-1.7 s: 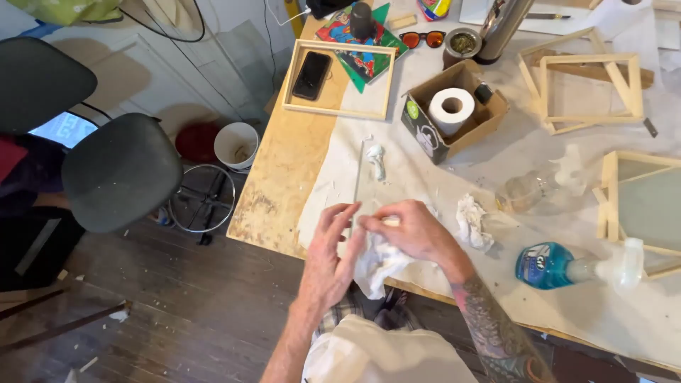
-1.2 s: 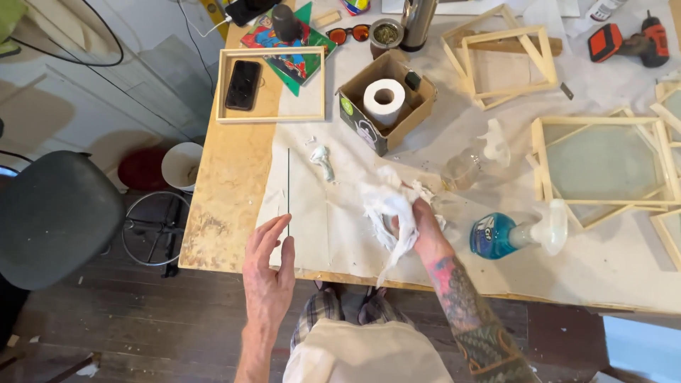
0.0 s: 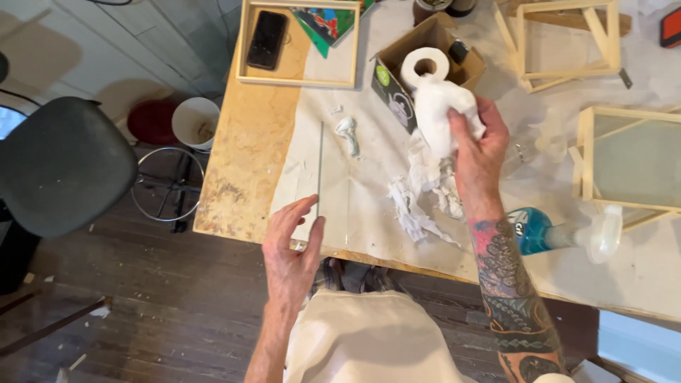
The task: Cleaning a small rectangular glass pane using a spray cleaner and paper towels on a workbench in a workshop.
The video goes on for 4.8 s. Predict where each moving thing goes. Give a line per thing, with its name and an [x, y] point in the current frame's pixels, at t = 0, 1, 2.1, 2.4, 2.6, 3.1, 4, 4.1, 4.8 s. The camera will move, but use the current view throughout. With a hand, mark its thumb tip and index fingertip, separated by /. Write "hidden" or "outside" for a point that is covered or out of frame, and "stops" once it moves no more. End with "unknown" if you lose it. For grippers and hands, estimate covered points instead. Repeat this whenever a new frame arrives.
small rectangular glass pane: [320, 176] [343, 191] [305, 198] [301, 193] [302, 194] [300, 195] [306, 196] [303, 196] [278, 188]
clear spray bottle: [527, 149] [527, 149] [477, 209] [408, 229] [397, 251] [442, 272] [533, 142] [526, 143] [511, 145]
folded white paper towel: [444, 112] [313, 205] [274, 214] [269, 212] [269, 210] [265, 212] [271, 209] [267, 210] [254, 204]
crumpled white paper towel: [449, 197] [449, 197] [449, 197] [449, 197] [449, 197] [449, 197] [449, 197] [449, 197] [399, 187]
left hand: [318, 220]/[315, 197] [322, 223]/[305, 193] [258, 211]/[263, 199] [253, 208]/[253, 197] [238, 206]/[251, 195] [236, 202]/[250, 194] [243, 193]/[254, 194] [242, 191]/[251, 192] [237, 186]/[248, 185]
right hand: [447, 110]/[459, 97] [451, 247]/[460, 228] [449, 199]/[437, 193] [380, 221]/[384, 229] [367, 248]/[372, 258] [417, 250]/[424, 262] [536, 113]/[532, 121] [534, 113]/[530, 116] [395, 162]/[400, 147]

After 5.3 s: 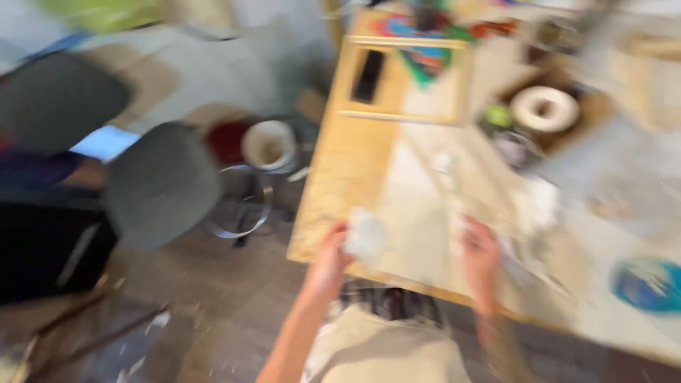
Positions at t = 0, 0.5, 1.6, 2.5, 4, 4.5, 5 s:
small rectangular glass pane: [406, 234] [397, 234] [401, 243] [395, 242] stops
folded white paper towel: [365, 236] [357, 248] [347, 246] [355, 248] stops
crumpled white paper towel: [466, 229] [449, 207] [354, 189] [454, 253] [334, 279] [366, 281] [389, 268]
left hand: [348, 237]/[351, 226] [339, 250]/[340, 238] [342, 252]/[347, 237] [332, 251]/[340, 238] stops
right hand: [464, 236]/[465, 220] [442, 228]/[441, 217] [353, 213]/[348, 195] [447, 259]/[447, 247] [344, 296]/[338, 286] [374, 291]/[368, 286] [394, 274]/[388, 260]

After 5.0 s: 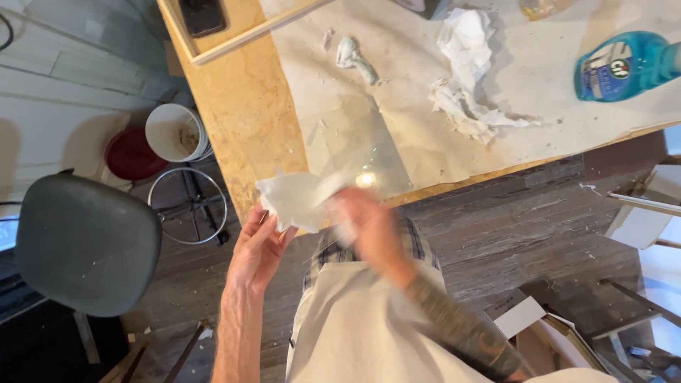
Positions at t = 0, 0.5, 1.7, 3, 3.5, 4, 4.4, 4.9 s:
folded white paper towel: [292, 200] [292, 199] [294, 200] [296, 200] [291, 202] [289, 200] [276, 197] [293, 200]
crumpled white paper towel: [338, 202] [417, 108] stops
crumpled white paper towel: [466, 43] [466, 43] [549, 28] [422, 95] [432, 99] [330, 124] [258, 153] [384, 126]
right hand: [345, 208]/[333, 196] [422, 117]/[428, 92] [584, 17]/[594, 1] [412, 119]/[417, 109] [438, 121]/[432, 110] [326, 138]/[318, 131] [277, 174]/[260, 166] [387, 143]/[383, 141]

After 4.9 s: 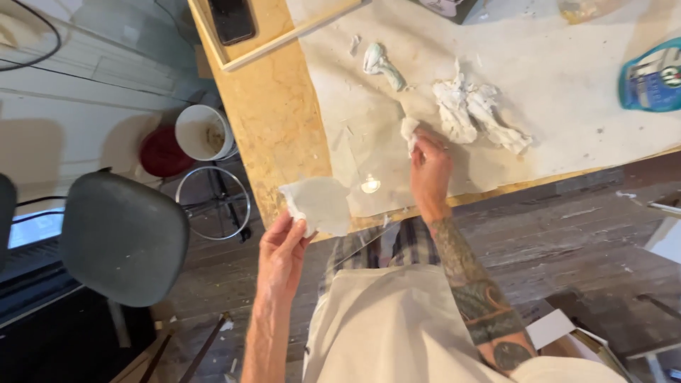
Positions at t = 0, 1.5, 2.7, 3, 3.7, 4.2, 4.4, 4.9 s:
small rectangular glass pane: [356, 176] [346, 178] [370, 177] [453, 182] [425, 169] [388, 172] [377, 173] [369, 170]
blue Cif spray bottle: [652, 79] [652, 79] [652, 79] [652, 79] outside outside outside outside
folded white paper towel: [317, 205] [309, 208] [327, 203] [408, 169] [401, 155] [297, 173] [306, 191] [335, 207]
crumpled white paper towel: [411, 133] [402, 194] [570, 121] [576, 115] stops
left hand: [303, 223]/[298, 205] [290, 224]/[287, 211] [322, 206]/[315, 206] [397, 206]/[425, 183] [358, 192]/[389, 180] [303, 179]/[282, 154] [301, 195]/[287, 169] [311, 208]/[310, 188]
right hand: [413, 149]/[409, 148] [412, 203]/[414, 195] [615, 131]/[616, 120] [638, 143]/[645, 153] outside outside [669, 138]/[659, 118] outside

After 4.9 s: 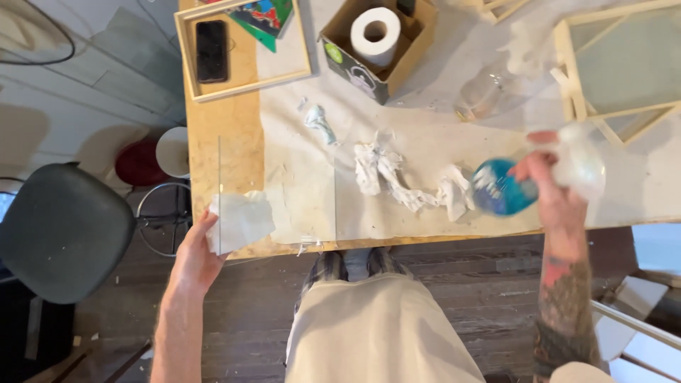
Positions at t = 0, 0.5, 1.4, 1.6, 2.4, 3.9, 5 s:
small rectangular glass pane: [277, 197] [280, 194] [275, 199] [276, 197] [276, 198] [259, 194] [258, 195]
clear spray bottle: [495, 83] [495, 83] [458, 136] [412, 188] [406, 259] [422, 119] [422, 119]
blue Cif spray bottle: [527, 181] [546, 155] [528, 162] stops
folded white paper towel: [240, 220] [243, 219] [240, 216] [240, 215] [241, 216] [226, 210] [221, 205]
crumpled white paper towel: [367, 167] [367, 167] [367, 167] [367, 167] [367, 167] [365, 153] [331, 166]
left hand: [216, 215]/[225, 201] [212, 210]/[225, 204] [194, 204]/[221, 191] [192, 195]/[211, 197] [192, 197]/[224, 192] [202, 201]/[201, 213] [171, 192]/[213, 191]
right hand: [533, 151]/[531, 141] [580, 143]/[613, 106] [423, 131]/[427, 126] [380, 203]/[381, 184] [389, 272]/[394, 272] [354, 173]/[361, 158] [327, 179]/[334, 170]

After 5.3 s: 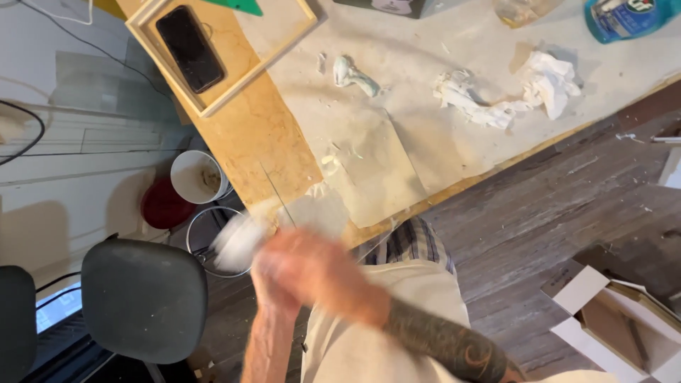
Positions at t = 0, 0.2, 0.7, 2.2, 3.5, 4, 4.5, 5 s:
folded white paper towel: [317, 211] [310, 224] [312, 224] [305, 225] [295, 228] [295, 229] [299, 223] [295, 233]
crumpled white paper towel: [240, 240] [370, 193] [268, 289] [444, 123] [432, 101] stops
crumpled white paper towel: [550, 82] [550, 82] [550, 82] [550, 82] [388, 129] [374, 132] [383, 124] [265, 156]
left hand: [285, 247]/[299, 241] [251, 232]/[291, 208] [245, 233]/[294, 222] [237, 231]/[287, 212] [279, 244]/[284, 225] [278, 244]/[283, 223] [294, 244]/[282, 225] [296, 244]/[287, 224]
right hand: [272, 268]/[258, 256] [371, 192]/[364, 178] [301, 303]/[283, 290] [448, 139]/[448, 116] [391, 122]/[388, 133] [368, 140]/[382, 121] [392, 137]/[387, 116] [297, 180]/[278, 166]

